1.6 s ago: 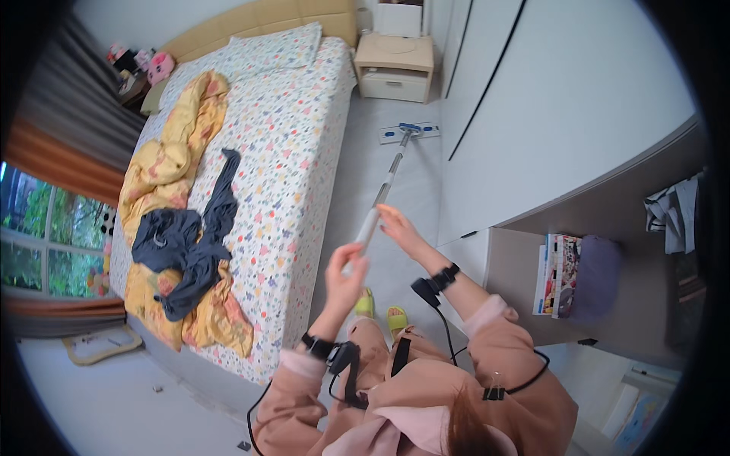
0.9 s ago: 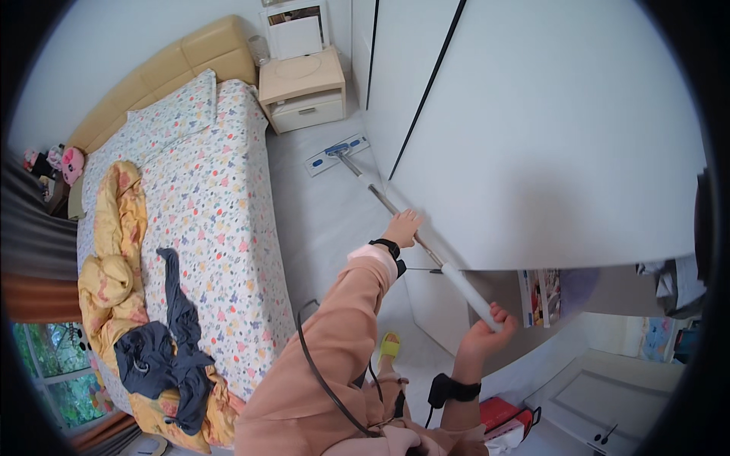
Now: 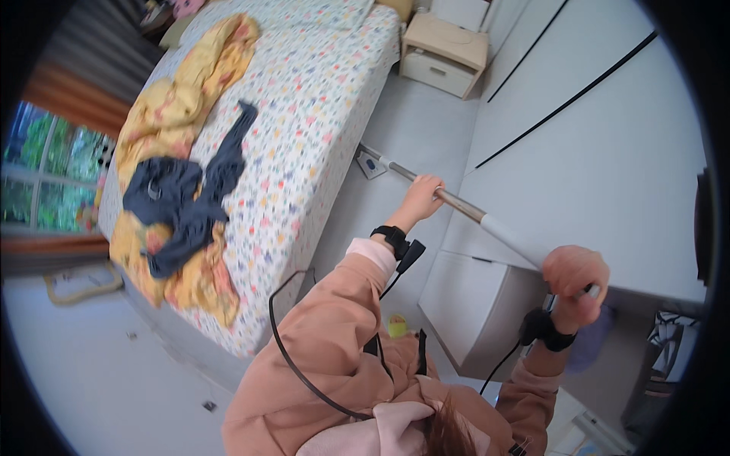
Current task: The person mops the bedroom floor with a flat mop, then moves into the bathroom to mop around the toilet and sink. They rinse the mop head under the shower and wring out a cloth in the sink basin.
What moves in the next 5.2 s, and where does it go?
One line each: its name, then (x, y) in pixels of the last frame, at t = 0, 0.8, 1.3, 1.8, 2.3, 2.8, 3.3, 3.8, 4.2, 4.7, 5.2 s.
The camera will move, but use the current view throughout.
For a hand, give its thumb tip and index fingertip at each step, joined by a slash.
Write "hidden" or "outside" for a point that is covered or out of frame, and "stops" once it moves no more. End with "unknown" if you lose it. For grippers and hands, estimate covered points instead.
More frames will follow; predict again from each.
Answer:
flat mop with silver and white handle: (443, 195) (410, 422) outside outside outside (366, 440) outside outside outside (412, 451) outside
left hand: (441, 199)/(441, 189) (432, 380)/(425, 374) (426, 448)/(419, 442) (389, 424)/(382, 428) (455, 437)/(445, 435) (371, 409)/(364, 409) (359, 437)/(351, 438) (408, 450)/(399, 451) (475, 438)/(465, 434) (408, 405)/(403, 404) (495, 424)/(489, 419)
right hand: (588, 297)/(571, 291) outside outside outside outside outside outside outside unknown

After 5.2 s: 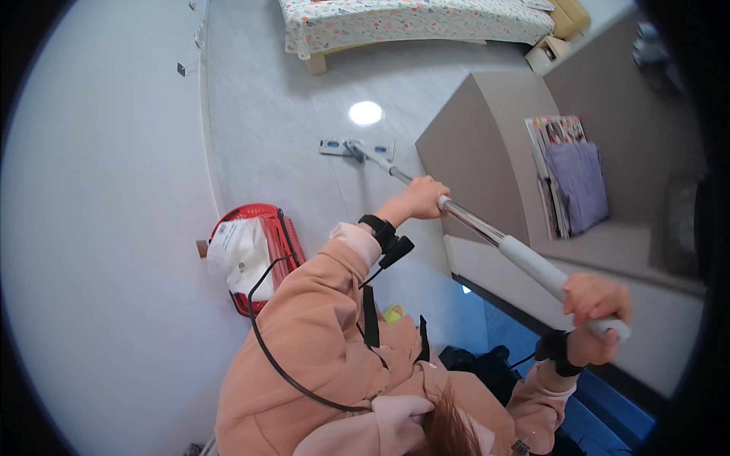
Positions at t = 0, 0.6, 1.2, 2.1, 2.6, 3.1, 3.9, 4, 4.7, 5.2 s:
flat mop with silver and white handle: (446, 204) (496, 383) (504, 341) (442, 405) (422, 415) (421, 431) (449, 439) (449, 442) (472, 414) (564, 363)
left hand: (446, 214)/(443, 203) (488, 371)/(490, 361) (504, 317)/(501, 310) (451, 364)/(444, 363) (432, 382)/(426, 380) (419, 394)/(412, 397) (456, 394)/(446, 392) (454, 397)/(446, 397) (448, 366)/(446, 367) (545, 331)/(543, 329)
right hand: (611, 337)/(598, 309) outside (590, 435)/(589, 422) (569, 455)/(566, 446) outside/(547, 445) (466, 455)/(462, 445) outside outside (568, 436)/(562, 428) (644, 360)/(639, 356)

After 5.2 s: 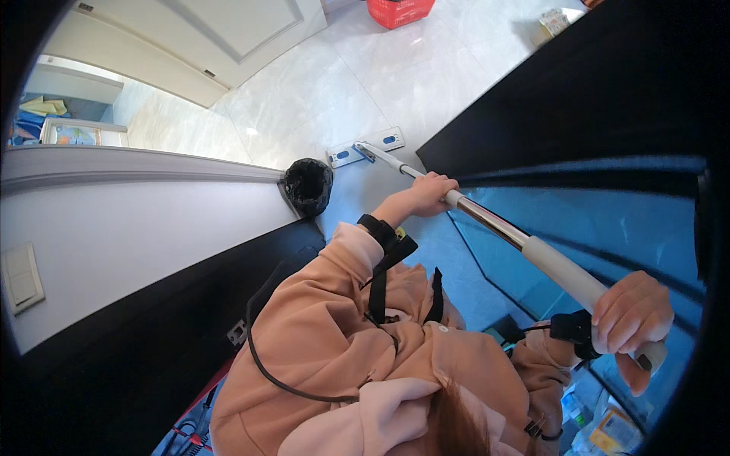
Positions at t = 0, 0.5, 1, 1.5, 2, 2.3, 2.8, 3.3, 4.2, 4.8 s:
flat mop with silver and white handle: (454, 198) (440, 267) (421, 345) (451, 396) (433, 371) (427, 397) (423, 426) (426, 416) (391, 412) (345, 455)
left hand: (449, 207)/(453, 196) (439, 266)/(444, 258) (419, 328)/(426, 322) (443, 384)/(451, 379) (419, 338)/(424, 336) (417, 374)/(422, 372) (411, 407)/(419, 405) (415, 390)/(421, 390) (382, 378)/(389, 377) (338, 430)/(339, 429)
right hand: (618, 398)/(627, 346) (549, 416)/(542, 405) outside/(485, 453) outside outside outside outside outside outside outside

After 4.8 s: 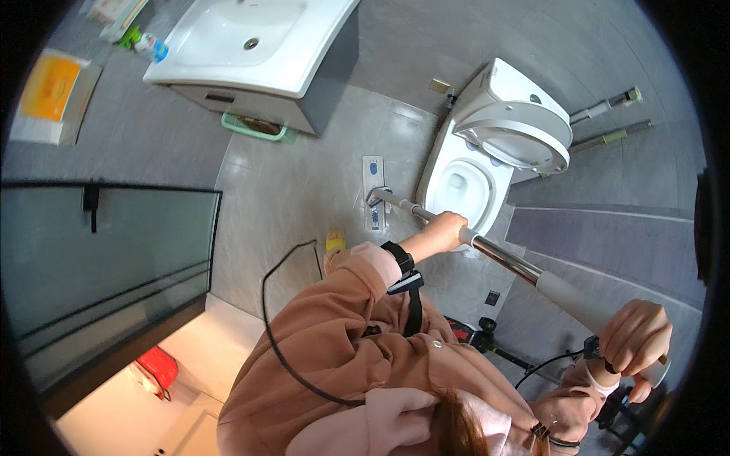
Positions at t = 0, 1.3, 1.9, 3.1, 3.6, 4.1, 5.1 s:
flat mop with silver and white handle: (469, 236) (458, 132) (454, 198) (423, 400) (439, 385) (242, 350) (395, 369)
left hand: (460, 237)/(459, 234) (446, 166)/(451, 163) (427, 228)/(434, 221) (399, 365)/(407, 363) (411, 352)/(420, 353) (248, 339)/(251, 342) (383, 320)/(383, 328)
right hand: (626, 399)/(628, 373) (588, 289)/(570, 289) (591, 394)/(573, 382) outside outside unknown

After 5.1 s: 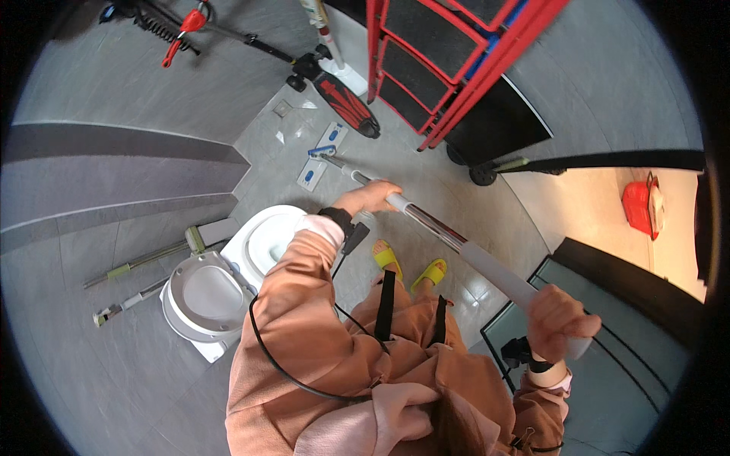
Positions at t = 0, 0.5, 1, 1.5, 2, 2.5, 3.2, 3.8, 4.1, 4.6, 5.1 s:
flat mop with silver and white handle: (399, 203) (309, 149) (316, 147) (307, 79) (235, 130) (238, 110) (258, 110) (236, 97) (265, 82) (263, 70) (238, 65)
left hand: (395, 211)/(400, 197) (326, 149)/(325, 141) (348, 161)/(346, 152) (335, 96)/(330, 91) (280, 143)/(274, 137) (287, 120)/(281, 113) (305, 129)/(300, 125) (282, 114)/(277, 109) (304, 103)/(300, 100) (311, 94)/(303, 92) (296, 71)/(289, 79)
right hand: (557, 340)/(569, 327) (391, 239)/(414, 215) (504, 26)/(514, 17) outside outside outside outside outside outside outside outside

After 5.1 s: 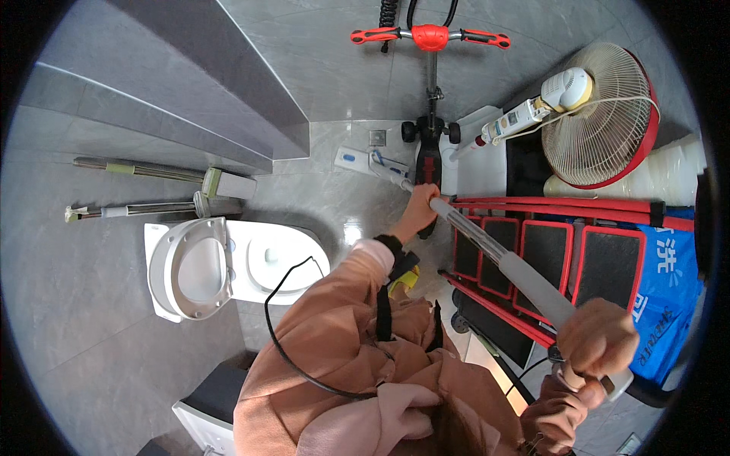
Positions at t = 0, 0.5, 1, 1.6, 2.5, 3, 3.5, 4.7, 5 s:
flat mop with silver and white handle: (441, 207) (446, 221) (354, 241) (425, 189) (503, 331) (512, 378) (507, 373) (493, 394) (493, 394)
left hand: (449, 202)/(436, 200) (446, 214)/(440, 208) (365, 233)/(363, 227) (434, 184)/(432, 181) (498, 332)/(496, 323) (499, 395)/(493, 382) (498, 381)/(495, 374) (479, 409)/(477, 405) (486, 384)/(482, 384)
right hand: (583, 391)/(588, 371) (593, 412)/(616, 381) (542, 316)/(547, 295) (560, 361)/(575, 339) unknown

